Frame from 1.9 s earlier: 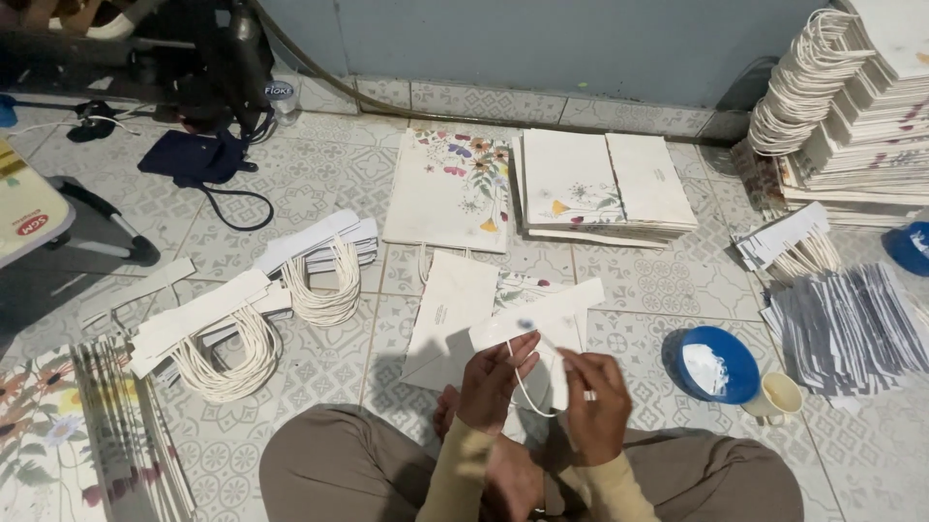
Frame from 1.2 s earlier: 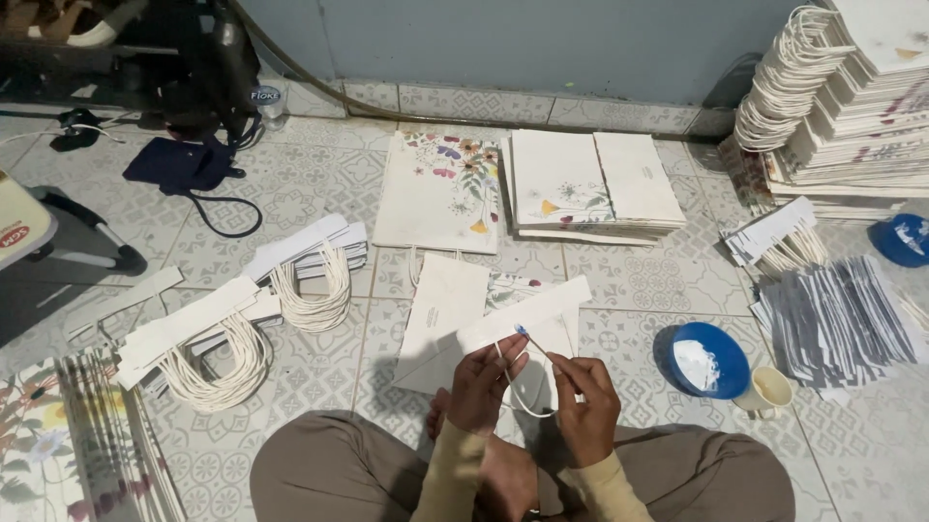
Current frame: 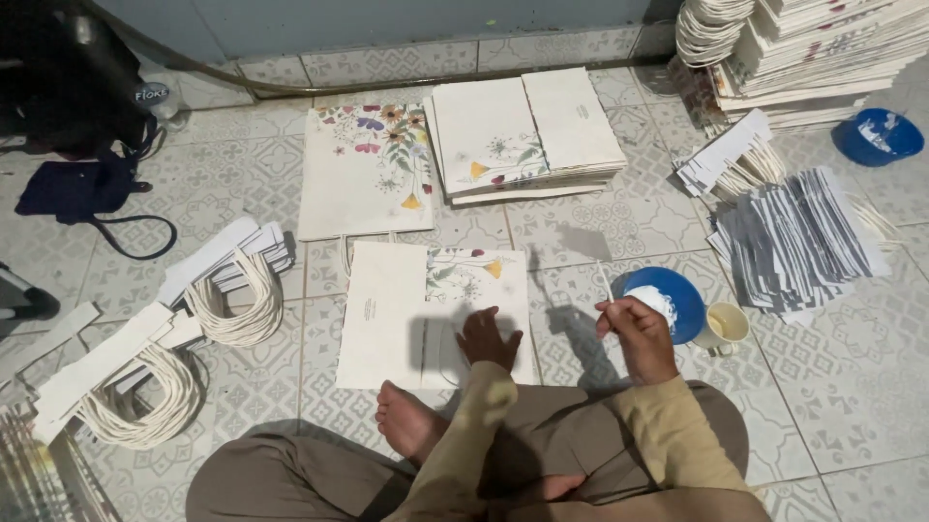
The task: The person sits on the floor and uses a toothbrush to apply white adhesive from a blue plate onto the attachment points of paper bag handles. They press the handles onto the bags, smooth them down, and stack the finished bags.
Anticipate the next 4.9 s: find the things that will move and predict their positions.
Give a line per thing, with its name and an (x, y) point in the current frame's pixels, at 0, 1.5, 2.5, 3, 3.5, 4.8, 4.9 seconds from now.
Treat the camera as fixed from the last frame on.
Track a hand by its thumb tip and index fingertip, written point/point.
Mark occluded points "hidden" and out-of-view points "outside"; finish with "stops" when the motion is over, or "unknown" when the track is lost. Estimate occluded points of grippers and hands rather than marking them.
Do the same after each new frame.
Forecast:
white bag handle with paper strip: (598, 276) (555, 323) (540, 313) stops
left hand: (520, 333)/(495, 309) (499, 310)/(503, 300) (499, 308)/(503, 293) (497, 316)/(505, 300) (496, 317)/(504, 301) (504, 323)/(507, 305) (504, 323)/(508, 305)
right hand: (613, 305)/(602, 303) (590, 337)/(580, 342) (551, 331)/(547, 333) (547, 334)/(538, 336) stops

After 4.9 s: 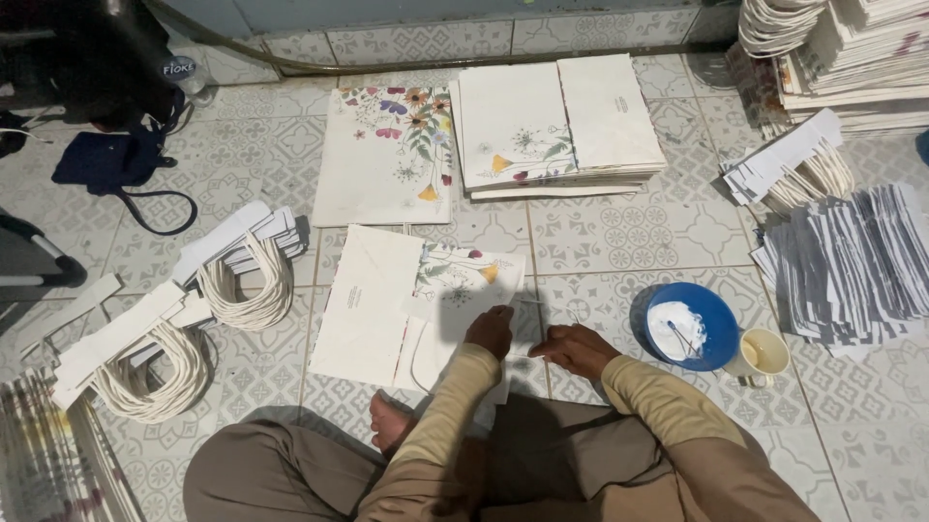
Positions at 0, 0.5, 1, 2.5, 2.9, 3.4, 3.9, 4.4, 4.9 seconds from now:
floral paper bag: (418, 310) (413, 313) (413, 313) (413, 313) (413, 313) (413, 313) (413, 313) (417, 327) (411, 279)
white bag handle with paper strip: (528, 335) (526, 335) (522, 327) (524, 346) (524, 346) (524, 346) (524, 346) (530, 357) (533, 353)
white bag handle with paper strip: (434, 338) (434, 338) (434, 338) (434, 338) (434, 338) (434, 338) (434, 338) (402, 361) (424, 345)
left hand: (505, 330)/(511, 311) (513, 332)/(512, 299) (519, 317)/(516, 286) (524, 314)/(512, 281) (526, 316)/(510, 281) (525, 315)/(507, 282) (521, 315)/(507, 286) (454, 341)/(451, 311) (406, 357)/(389, 328)
right hand: (545, 354)/(531, 356) (543, 354)/(529, 355) (540, 354)/(530, 356) (520, 269)/(517, 253) (512, 274)/(513, 256) (509, 278)/(512, 259) (509, 279)/(512, 260) (503, 271)/(512, 262) (528, 229)/(526, 218)

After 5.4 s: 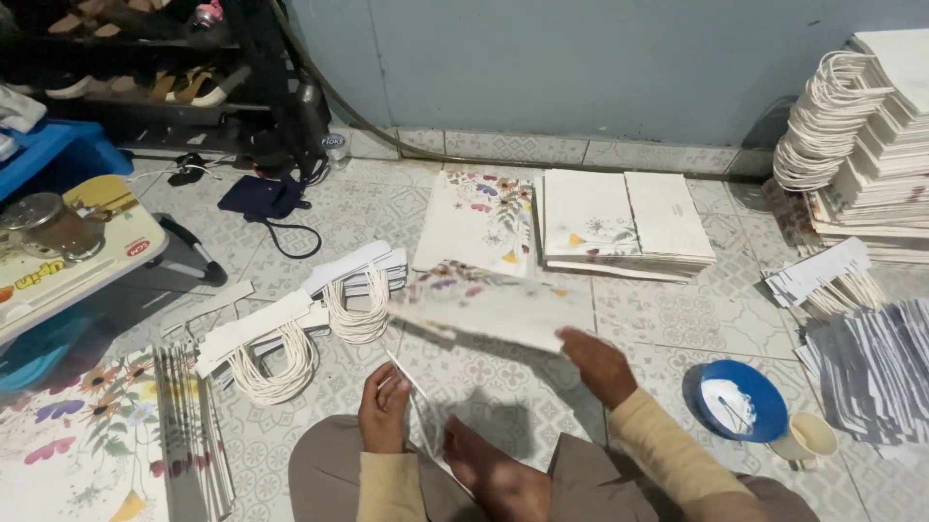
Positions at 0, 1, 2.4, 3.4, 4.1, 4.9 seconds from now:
toothbrush with blue head: (733, 413) (733, 413) (734, 411) (746, 417) (609, 372) (511, 391)
floral paper bag: (491, 307) (479, 335) stops
white bag handle with paper strip: (614, 370) (603, 387) stops
white bag handle with paper strip: (411, 391) (517, 403) (525, 405) (524, 401) (493, 370) (479, 368)
left hand: (406, 390)/(392, 366) (500, 409)/(499, 371) (518, 439)/(523, 427) (511, 430)/(520, 419) (478, 398)/(488, 379) (467, 395)/(482, 378)
right hand: (570, 352)/(560, 340) (562, 409)/(554, 400) (742, 420)/(739, 417) (758, 431)/(751, 425) (617, 391)/(612, 379) (534, 408)/(519, 394)

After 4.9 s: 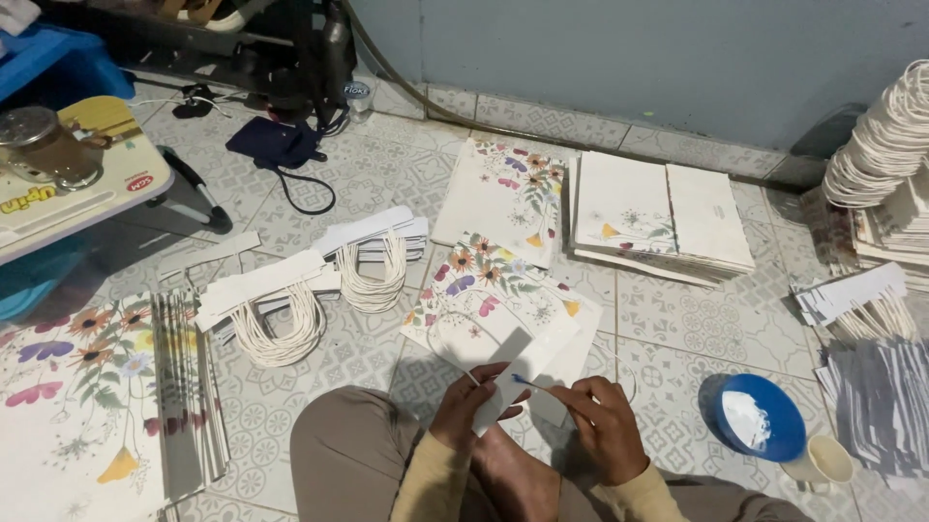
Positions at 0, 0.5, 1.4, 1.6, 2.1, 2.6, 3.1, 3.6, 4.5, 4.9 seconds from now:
toothbrush with blue head: (537, 386) (555, 358) (544, 362) (530, 386) (567, 356) (556, 377) (568, 391) (771, 411) (790, 440) (664, 391)
white bag handle with paper strip: (515, 362) (509, 369) (514, 368) (516, 368) (512, 367) (514, 369) (503, 384) (500, 382) (509, 393) (534, 383)
left hand: (493, 385)/(507, 369) (493, 397)/(504, 368) (492, 396)/(503, 368) (491, 394)/(501, 367) (491, 396)/(501, 368) (491, 398)/(501, 369) (491, 407)/(497, 378) (484, 411)/(492, 382) (498, 421)/(503, 385) (509, 421)/(519, 384)
right hand: (564, 408)/(551, 393) (579, 384)/(568, 364) (565, 394)/(558, 372) (552, 408)/(542, 390) (587, 384)/(578, 365) (580, 406)/(570, 386) (579, 419)/(573, 400) (778, 432)/(773, 419) (801, 459)/(796, 449) (678, 410)/(669, 400)

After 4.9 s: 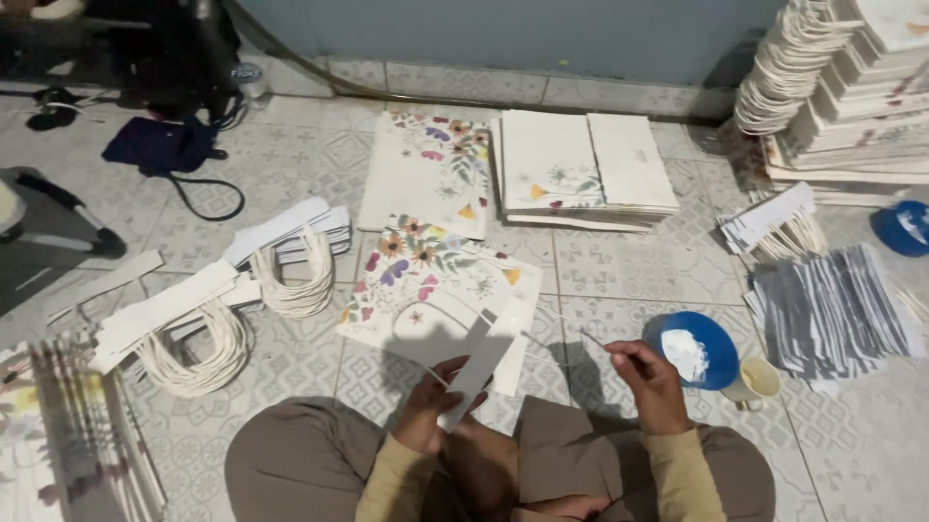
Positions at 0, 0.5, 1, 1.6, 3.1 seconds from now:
toothbrush with blue head: (601, 344) (526, 348) (555, 322) (514, 371) (515, 373)
right hand: (616, 359)/(608, 351) (549, 358)/(540, 351) (576, 339)/(571, 330) (544, 391)/(532, 376) (545, 396)/(533, 381)

